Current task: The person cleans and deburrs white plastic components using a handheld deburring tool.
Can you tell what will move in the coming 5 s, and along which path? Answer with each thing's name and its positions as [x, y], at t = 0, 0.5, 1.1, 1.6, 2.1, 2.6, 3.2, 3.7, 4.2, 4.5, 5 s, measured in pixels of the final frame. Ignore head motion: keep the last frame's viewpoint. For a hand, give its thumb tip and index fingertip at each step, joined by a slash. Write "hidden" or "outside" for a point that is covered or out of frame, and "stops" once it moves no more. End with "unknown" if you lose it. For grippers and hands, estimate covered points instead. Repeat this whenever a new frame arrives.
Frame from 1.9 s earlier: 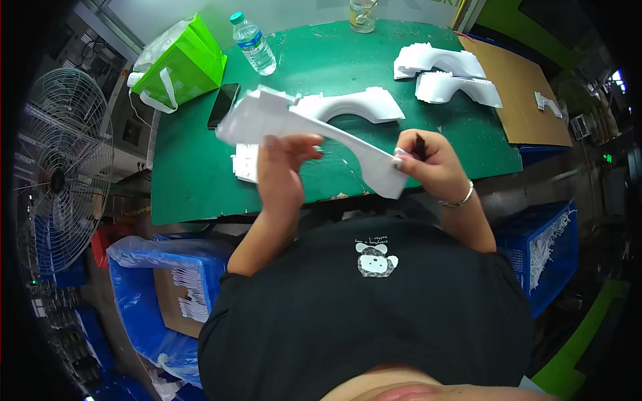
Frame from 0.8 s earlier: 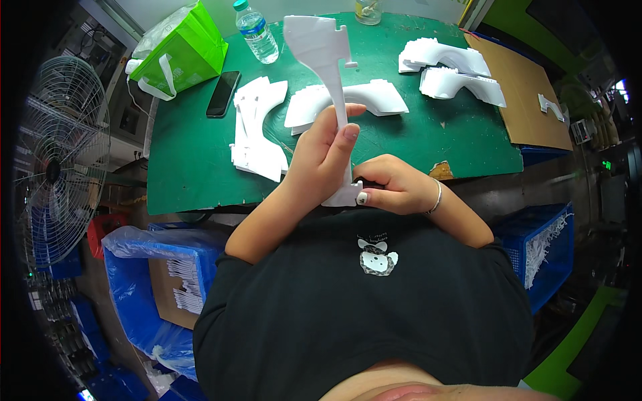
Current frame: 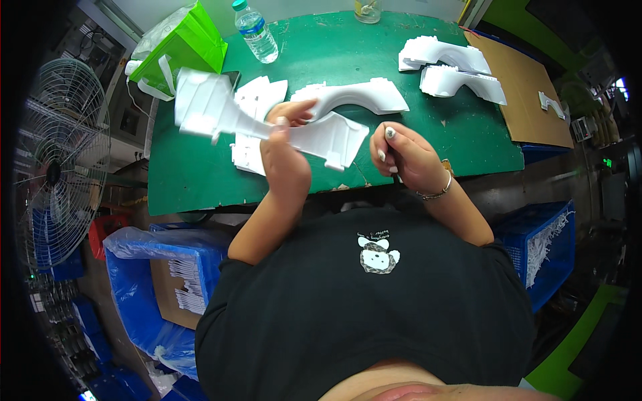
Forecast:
white arched plastic part: [257, 128] [274, 133] [294, 138] [373, 96] [383, 115] [396, 116] [405, 138] [255, 118] [289, 148] [303, 153] [308, 158]
black deburring tool: [393, 168] [385, 137] [384, 140] [369, 156] [369, 174] [372, 187] [374, 209] [389, 168] [390, 107] [392, 108] [392, 117]
left hand: [281, 118]/[313, 103] [319, 121]/[336, 116] [350, 152]/[351, 132] [356, 132]/[362, 130] [359, 133]/[360, 135] [363, 139]/[370, 150] [373, 153]/[370, 162] [297, 127]/[310, 134] [300, 132]/[305, 97] [318, 141]/[325, 103] [319, 141]/[348, 119]
right hand: [388, 128]/[387, 160] [361, 160]/[372, 141] [359, 167]/[376, 149] [349, 180]/[346, 154] [354, 204]/[358, 180] [358, 213]/[356, 193] [364, 233]/[371, 221] [382, 140]/[373, 157] [371, 114]/[374, 123] [380, 115]/[362, 111] [385, 122]/[365, 127]

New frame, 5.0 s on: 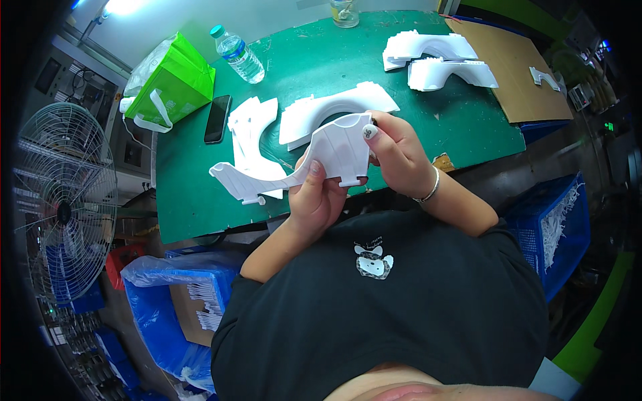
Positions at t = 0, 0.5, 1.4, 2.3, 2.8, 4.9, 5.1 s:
white arched plastic part: [300, 175] [301, 192] [311, 214] [273, 146] [310, 144] [333, 169] [334, 168]
black deburring tool: [374, 123] [372, 134] [359, 148] [367, 128] [352, 128] [384, 137] [386, 141]
left hand: [307, 158]/[334, 131] [332, 159]/[329, 131] [339, 165]/[340, 140] [252, 157]/[282, 149] [297, 141]/[321, 150] [323, 188]/[319, 156] [321, 187]/[319, 155]
right hand: [367, 129]/[350, 137] [359, 138]/[360, 144] [345, 154]/[342, 155] [350, 137]/[365, 149] [334, 134]/[353, 135] [370, 146]/[395, 149] [373, 153]/[396, 154]

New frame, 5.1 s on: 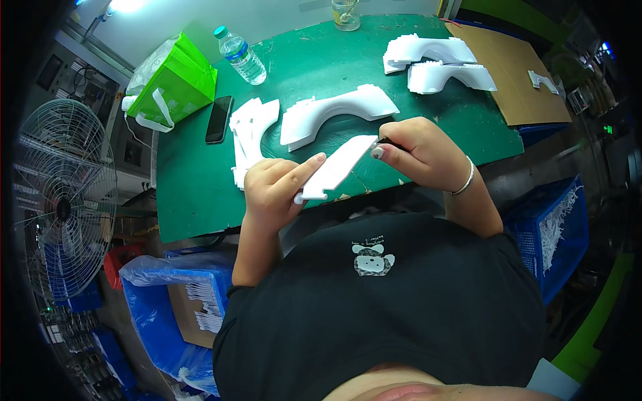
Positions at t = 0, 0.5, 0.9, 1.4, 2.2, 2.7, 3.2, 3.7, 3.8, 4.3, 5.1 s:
white arched plastic part: [336, 167] [313, 177] [250, 148] [247, 145] hidden hidden hidden hidden hidden hidden hidden
black deburring tool: [387, 141] [390, 135] [343, 113] [359, 104] [373, 151] [371, 151] [372, 151] [374, 148] [377, 138] [385, 143] [400, 153]
small stack of white plastic parts: [249, 143] [249, 143] [249, 143] [249, 143] [251, 153] [242, 145] [192, 138] [209, 153] [215, 160] [226, 159] [223, 169]
tall stack of white plastic parts: [338, 105] [338, 105] [330, 109] [351, 106] stops
white arched plastic part: hidden hidden hidden hidden hidden hidden hidden hidden [351, 103] [352, 100] [361, 157]
left hand: [323, 186]/[322, 154] [298, 181]/[300, 157] [260, 165]/[271, 161] [255, 173]/[271, 158] [260, 147]/[247, 148] [243, 150]/[236, 143] [210, 139]/[201, 131] [213, 160]/[210, 152] [218, 166]/[214, 161] [240, 156]/[215, 146] [328, 183]/[328, 160]
right hand: [374, 152]/[396, 154] [370, 150]/[397, 141] [342, 124]/[342, 111] [365, 106]/[358, 94] [368, 151]/[378, 149] [368, 152]/[378, 151] [368, 152]/[377, 150] [369, 150]/[378, 148] [370, 139]/[376, 134] [368, 101]/[364, 91] [387, 159]/[383, 150]

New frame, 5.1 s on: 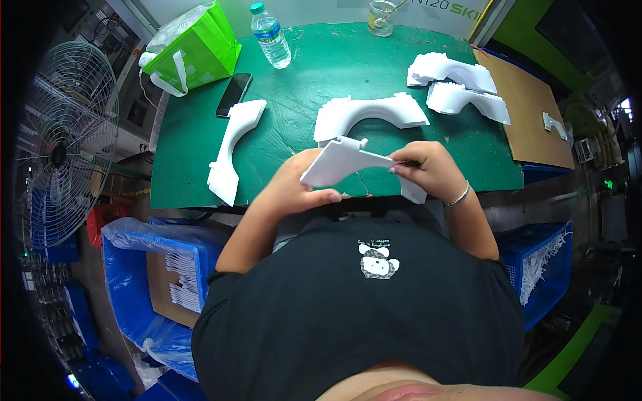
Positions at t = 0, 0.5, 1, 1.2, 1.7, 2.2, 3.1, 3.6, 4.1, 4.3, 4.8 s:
black deburring tool: [409, 163] [410, 155] [411, 146] [411, 141] [391, 160] [397, 162] [400, 175] [401, 181] [404, 182] [402, 189] [400, 180]
white arched plastic part: [371, 159] [372, 156] [373, 160] [376, 155] [376, 173] [379, 184] [381, 190] [381, 198] [381, 203] [382, 202] [379, 197]
left hand: [336, 179]/[339, 156] [329, 142]/[345, 140] [352, 160]/[360, 146] [341, 148]/[355, 139] [351, 173]/[366, 161] [358, 191]/[374, 177] [363, 196]/[377, 182] [364, 205]/[381, 191] [363, 211]/[381, 198] [364, 211]/[380, 197] [363, 206]/[377, 193]
right hand: [396, 166]/[394, 157] [398, 158]/[394, 153] [394, 163]/[394, 162] [405, 147]/[397, 140] [398, 165]/[387, 148] [405, 167]/[396, 151] [407, 180]/[392, 166] [409, 184]/[394, 179] [410, 183]/[395, 179] [412, 188]/[396, 187] [407, 185]/[394, 176]

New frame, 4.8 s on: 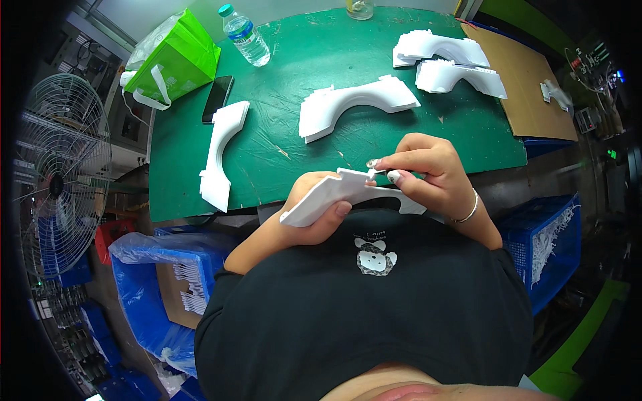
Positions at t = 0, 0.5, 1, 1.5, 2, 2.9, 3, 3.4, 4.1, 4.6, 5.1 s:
black deburring tool: [387, 172] [390, 179] [383, 181] [411, 159] [408, 150] [365, 169] [365, 171] [369, 193] [380, 175] [384, 180] [387, 132]
white arched plastic part: [368, 191] [368, 199] [366, 200] [359, 194] [299, 122] [328, 88] [331, 89] [368, 106] [318, 102] [220, 154] [274, 166]
left hand: [351, 203]/[365, 188] [349, 210]/[365, 195] [348, 210]/[364, 196] [339, 203]/[351, 187] [287, 131]/[310, 122] [344, 114]/[349, 113] [347, 116]/[351, 115] [371, 134]/[378, 129] [352, 135]/[337, 156] [224, 146]/[248, 153] [291, 147]/[317, 129]
right hand: [395, 177]/[380, 168] [401, 177]/[382, 178] [392, 181]/[377, 181] [392, 164]/[383, 162] [384, 164]/[390, 160] [354, 186]/[373, 176] [353, 189]/[374, 179] [353, 212]/[367, 199] [378, 171]/[386, 184] [360, 149]/[358, 165] [376, 113]/[366, 116]

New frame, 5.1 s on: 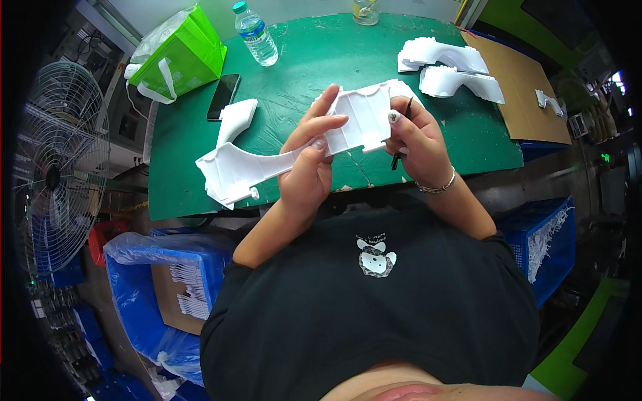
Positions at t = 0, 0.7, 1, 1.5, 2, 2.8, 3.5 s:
black deburring tool: [402, 130] [412, 108] [411, 113] [408, 124] [387, 131] [395, 127] [394, 108]
white arched plastic part: [296, 157] [322, 167] [322, 169] [325, 174] [327, 193] [291, 119] [339, 132]
left hand: [314, 140]/[339, 124] [312, 162]/[338, 146] [314, 164]/[342, 150] [338, 163]/[350, 122] [360, 169]/[370, 137] [319, 142]/[330, 144] [331, 139]/[355, 145]
right hand: [393, 112]/[383, 115] [406, 113]/[386, 115] [407, 115]/[384, 120] [393, 123]/[392, 133] [376, 135]/[379, 141] [380, 131]/[391, 145] [374, 109]/[396, 119]

